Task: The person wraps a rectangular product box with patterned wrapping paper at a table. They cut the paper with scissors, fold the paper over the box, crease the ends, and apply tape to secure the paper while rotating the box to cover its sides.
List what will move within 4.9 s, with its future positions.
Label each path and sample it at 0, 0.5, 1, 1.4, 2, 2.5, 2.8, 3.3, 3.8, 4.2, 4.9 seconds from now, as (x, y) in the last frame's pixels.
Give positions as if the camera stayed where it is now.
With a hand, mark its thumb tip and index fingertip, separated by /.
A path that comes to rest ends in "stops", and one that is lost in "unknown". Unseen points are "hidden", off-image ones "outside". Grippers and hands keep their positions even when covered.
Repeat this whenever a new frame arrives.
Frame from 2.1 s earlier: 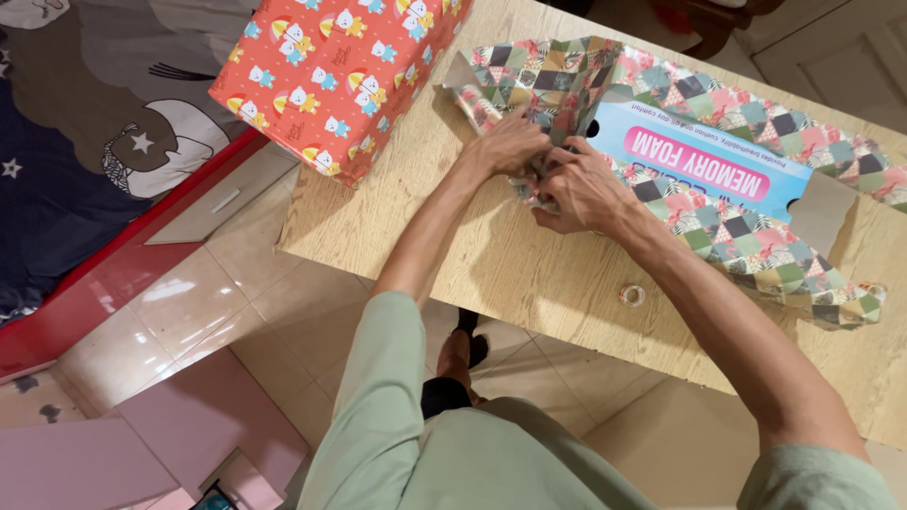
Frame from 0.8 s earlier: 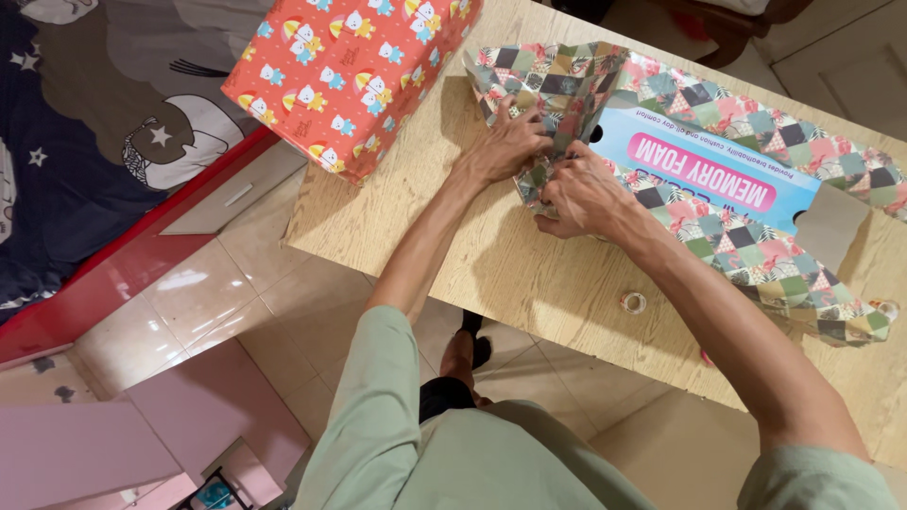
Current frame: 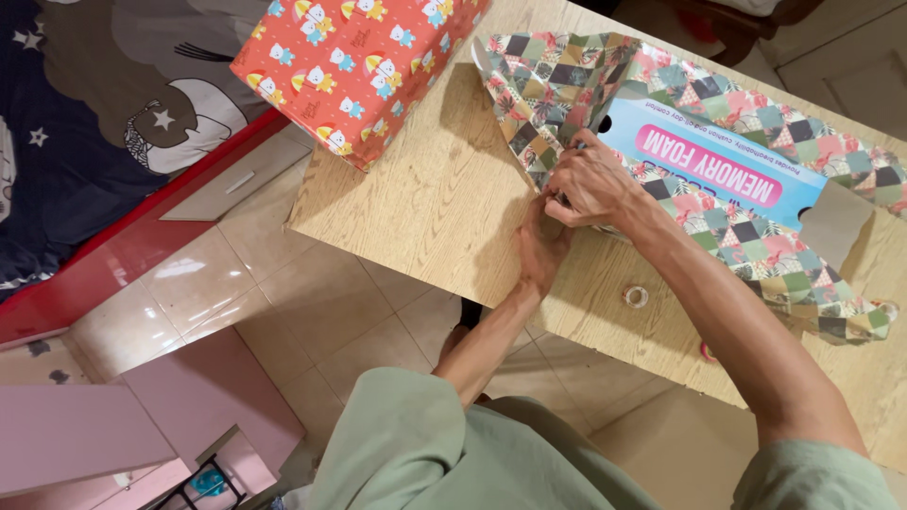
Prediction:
diamond-patterned wrapping paper: (675, 201) (674, 198) (673, 208) (670, 200) (660, 205) (656, 209) (652, 205) (651, 202) (652, 205) (649, 207) (647, 210)
left hand: (575, 218)/(550, 189) (568, 215)/(554, 188) (526, 151)/(535, 138) (471, 178)/(494, 161) (520, 197)/(528, 192) (518, 182)/(530, 146) (532, 152)/(523, 147) (526, 132)/(527, 126) (562, 150)/(557, 157) (546, 170)/(564, 148) (505, 148)/(482, 134)
right hand: (555, 206)/(560, 195) (553, 203)/(558, 191) (549, 185)/(563, 144) (543, 190)/(561, 169) (541, 200)/(576, 207) (546, 208)/(554, 214) (532, 217)/(542, 200) (524, 198)/(538, 181) (517, 188)/(519, 180) (511, 225)/(518, 195) (459, 201)/(536, 159)

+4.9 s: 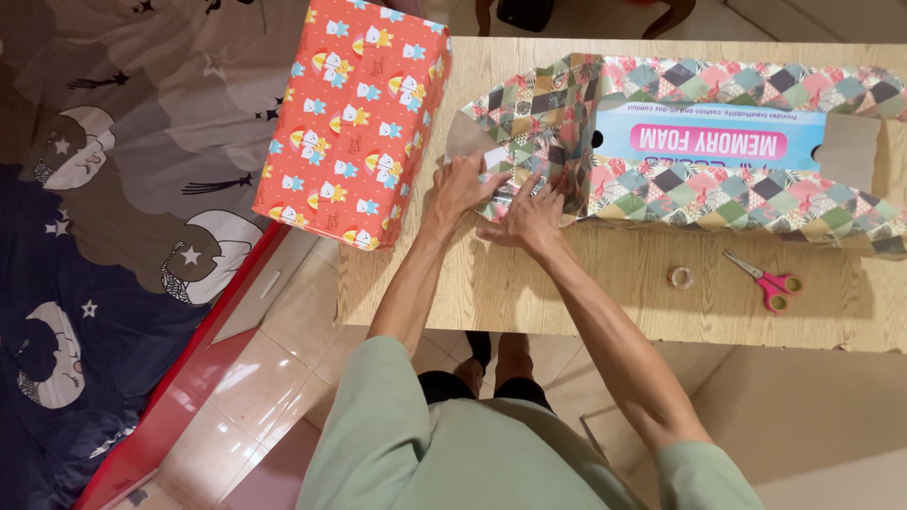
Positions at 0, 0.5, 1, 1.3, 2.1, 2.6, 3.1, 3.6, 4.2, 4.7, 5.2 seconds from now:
diamond-patterned wrapping paper: (666, 188) (666, 186) (665, 184) (663, 186) (668, 187) (666, 187) (669, 185) (671, 187) (673, 190) (676, 192) (686, 189)
left hand: (509, 177)/(483, 171) (507, 181)/(486, 157) (501, 168)/(482, 154) (561, 227)/(562, 214) (534, 221)/(555, 214) (538, 209)/(552, 198) (558, 176)/(552, 160) (552, 200)/(541, 175) (553, 193)/(548, 174) (548, 197)/(552, 207) (569, 205)/(566, 200)
right hand: (482, 239)/(540, 175) (493, 193)/(547, 165) (544, 180)/(543, 179) (546, 182)/(544, 177) (567, 207)/(568, 214) (555, 201)/(552, 193) (559, 184)/(579, 143) (570, 181)/(588, 125) (578, 177)/(597, 124) (580, 172)/(602, 124) (573, 208)/(613, 128)

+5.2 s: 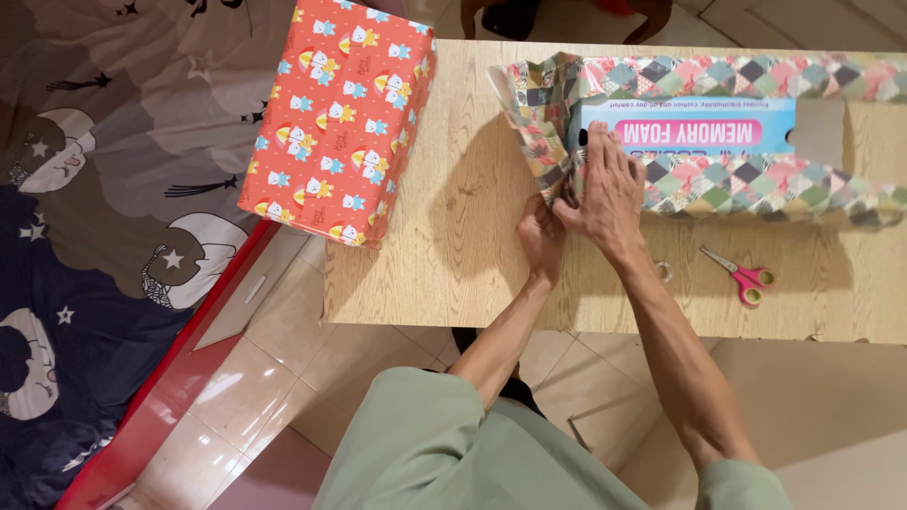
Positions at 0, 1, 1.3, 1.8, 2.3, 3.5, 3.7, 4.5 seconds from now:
left hand: (557, 203)/(555, 198) (562, 196)/(555, 190) (550, 194)/(546, 199) (531, 171)/(461, 152) (520, 175)/(514, 176) (554, 177)/(552, 172) (554, 177)/(544, 172) (538, 168)/(526, 160)
right hand: (562, 204)/(598, 126) (573, 191)/(603, 135) (572, 192)/(593, 134) (574, 193)/(547, 176) (552, 200)/(548, 177) (564, 187)/(592, 146) (563, 181)/(596, 151) (572, 182)/(597, 149)

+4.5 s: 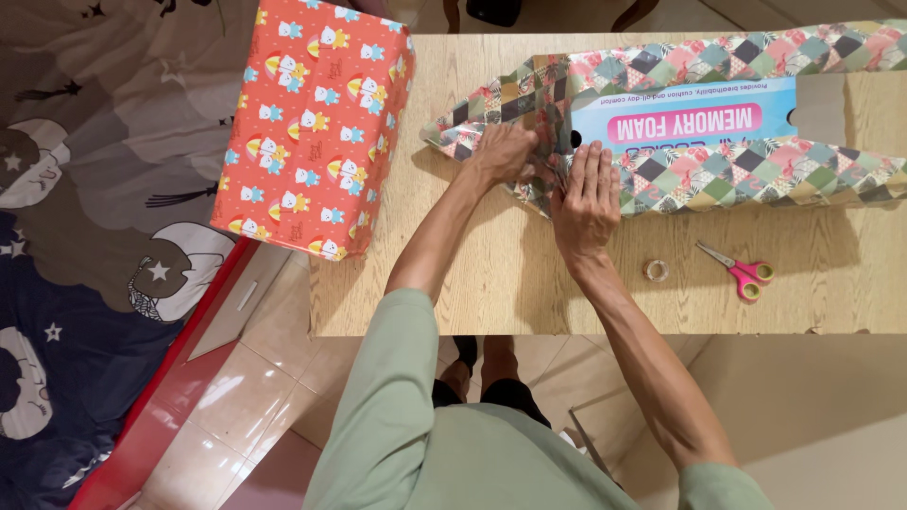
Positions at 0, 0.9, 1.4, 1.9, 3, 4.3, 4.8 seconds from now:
left hand: (527, 166)/(514, 159) (549, 162)/(534, 158) (543, 150)/(537, 133) (535, 204)/(490, 194) (570, 217)/(559, 185) (529, 167)/(511, 121) (495, 219)/(482, 210)

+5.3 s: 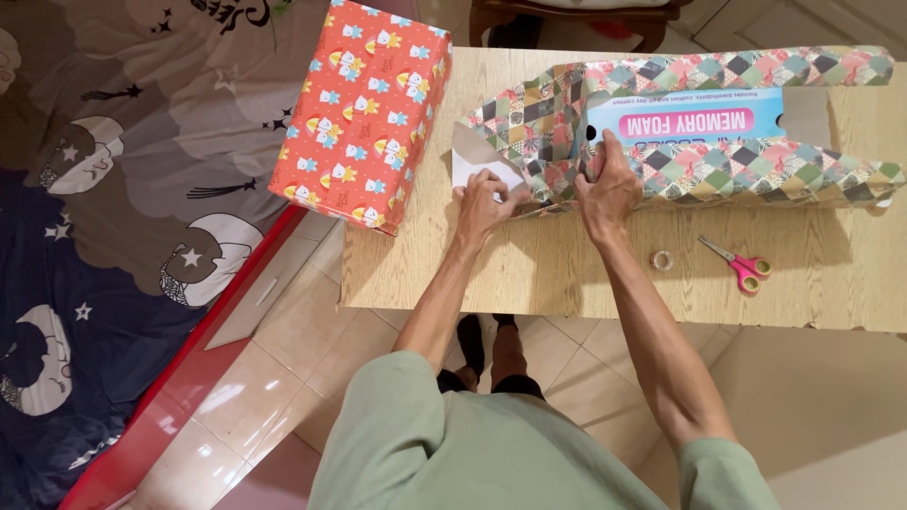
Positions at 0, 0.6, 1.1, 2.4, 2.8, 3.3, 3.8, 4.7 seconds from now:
left hand: (527, 200)/(504, 203) (526, 170)/(520, 168) (569, 205)/(564, 198) (547, 221)/(565, 195) (541, 221)/(554, 185) (578, 164)/(576, 146) (566, 188)/(568, 146) (505, 205)/(511, 215)
right hand: (584, 174)/(609, 132) (581, 182)/(615, 135) (581, 179)/(623, 128) (577, 178)/(610, 132) (580, 176)/(608, 129) (577, 166)/(618, 127) (583, 186)/(609, 131) (582, 174)/(575, 166)

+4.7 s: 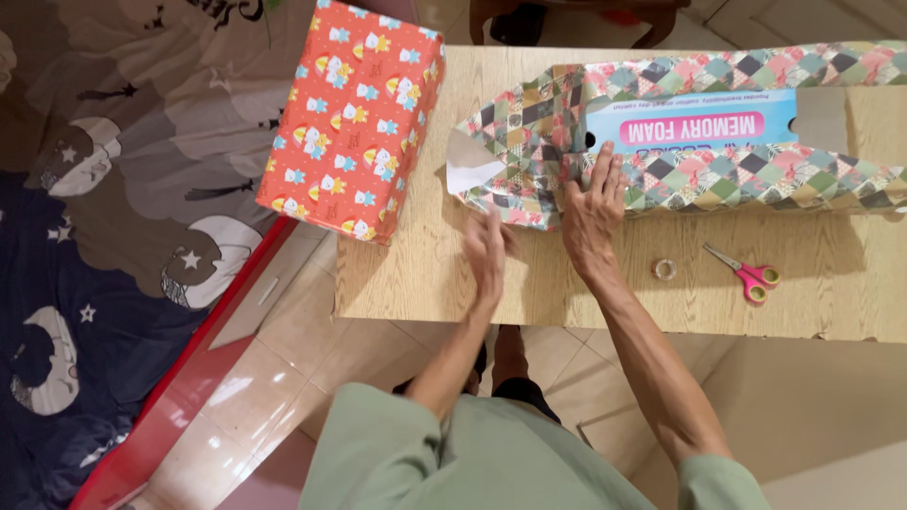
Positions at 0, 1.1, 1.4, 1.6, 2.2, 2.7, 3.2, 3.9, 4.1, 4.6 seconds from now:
diamond-patterned wrapping paper: (672, 176) (718, 188) (734, 183) (736, 176) (734, 172) (737, 163) (691, 174) (731, 161) (731, 151) (741, 150)
left hand: (494, 215)/(500, 225) (570, 212)/(569, 207) (597, 201)/(582, 161) (602, 209)/(609, 154) (586, 204)/(596, 168) (615, 199)/(601, 162) (640, 201)/(621, 159) (591, 112)/(527, 97) (588, 109)/(538, 89) (612, 102)/(585, 68)
right hand: (572, 182)/(566, 174) (583, 180)/(600, 162) (604, 187)/(615, 159) (606, 172)/(613, 145) (598, 99)/(612, 97) (598, 103)/(612, 90) (605, 100)/(621, 89) (615, 95)/(629, 86) (622, 85)/(632, 82) (629, 81)/(630, 75)

